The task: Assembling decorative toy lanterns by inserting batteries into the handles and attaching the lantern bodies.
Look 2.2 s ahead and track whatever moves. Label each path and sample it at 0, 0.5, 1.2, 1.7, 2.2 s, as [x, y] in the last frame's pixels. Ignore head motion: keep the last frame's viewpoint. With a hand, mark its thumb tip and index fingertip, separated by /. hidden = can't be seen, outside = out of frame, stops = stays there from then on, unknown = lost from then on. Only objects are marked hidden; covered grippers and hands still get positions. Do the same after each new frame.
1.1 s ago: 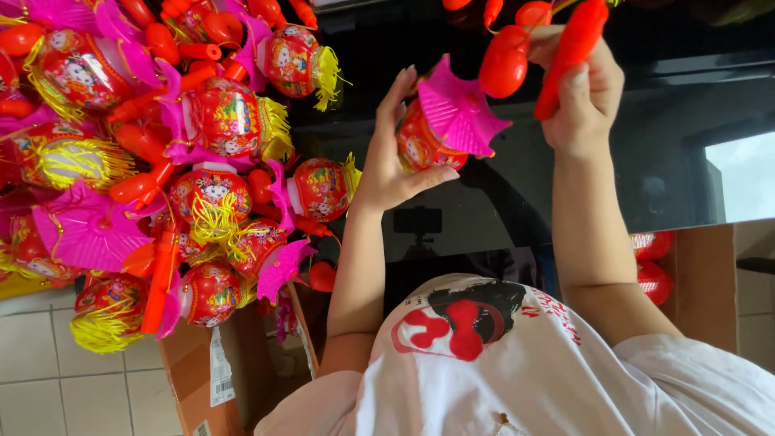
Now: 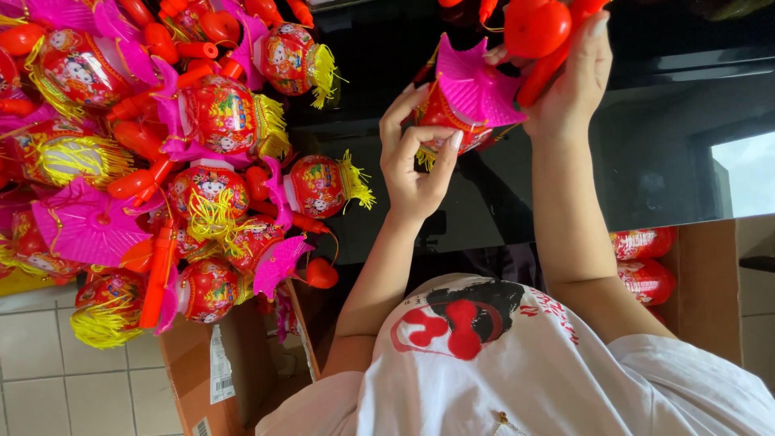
red plastic lantern handle with gourd piece: [547, 46] [541, 49] [532, 46] [528, 47] [532, 37]
left hand: [457, 134]/[451, 132] [467, 121]/[465, 118] [454, 110]/[457, 129] [460, 112]/[456, 142] [449, 124]/[447, 112]
right hand: [600, 30]/[553, 0] [584, 32]/[542, 16] [557, 44]/[522, 29] [555, 38]/[523, 19] [574, 3]/[513, 12]

